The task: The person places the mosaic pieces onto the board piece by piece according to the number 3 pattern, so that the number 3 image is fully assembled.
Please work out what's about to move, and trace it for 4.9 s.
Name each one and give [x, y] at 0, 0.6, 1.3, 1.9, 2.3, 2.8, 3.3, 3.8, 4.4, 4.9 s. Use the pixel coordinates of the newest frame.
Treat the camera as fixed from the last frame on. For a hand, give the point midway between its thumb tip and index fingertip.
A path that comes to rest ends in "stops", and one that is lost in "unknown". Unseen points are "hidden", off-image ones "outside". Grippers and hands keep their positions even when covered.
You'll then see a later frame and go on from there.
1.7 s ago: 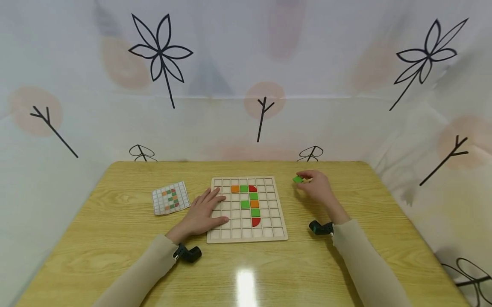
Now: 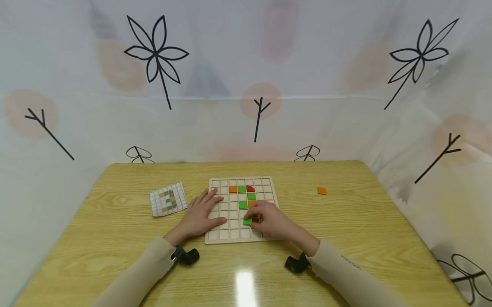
right hand: [255, 224] [253, 226] [252, 228] [250, 227] [251, 223] [269, 210] [301, 197] [328, 189] stops

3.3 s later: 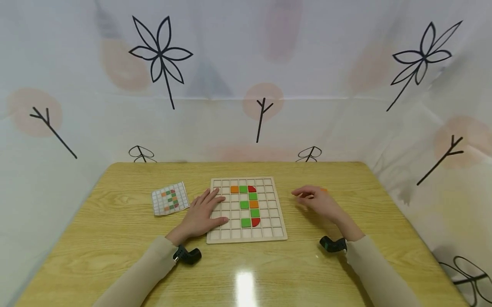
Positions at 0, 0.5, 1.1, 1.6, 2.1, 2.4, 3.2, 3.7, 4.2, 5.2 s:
orange square mosaic tile: [324, 190] [323, 191] [323, 191] [323, 192] [323, 192] [323, 193] [322, 190] [303, 195] [283, 202] [246, 216]
right hand: [302, 198] [330, 190] [331, 191] [331, 192] [331, 193] [331, 192] [327, 191] [310, 196] [289, 204] [253, 219]

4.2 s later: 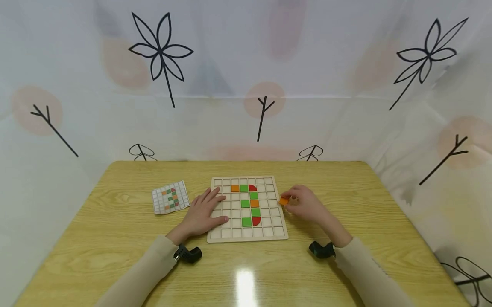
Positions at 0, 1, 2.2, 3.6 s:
orange square mosaic tile: [284, 201] [247, 215] [237, 221] hidden
right hand: [290, 203] [253, 218] [244, 224] unknown

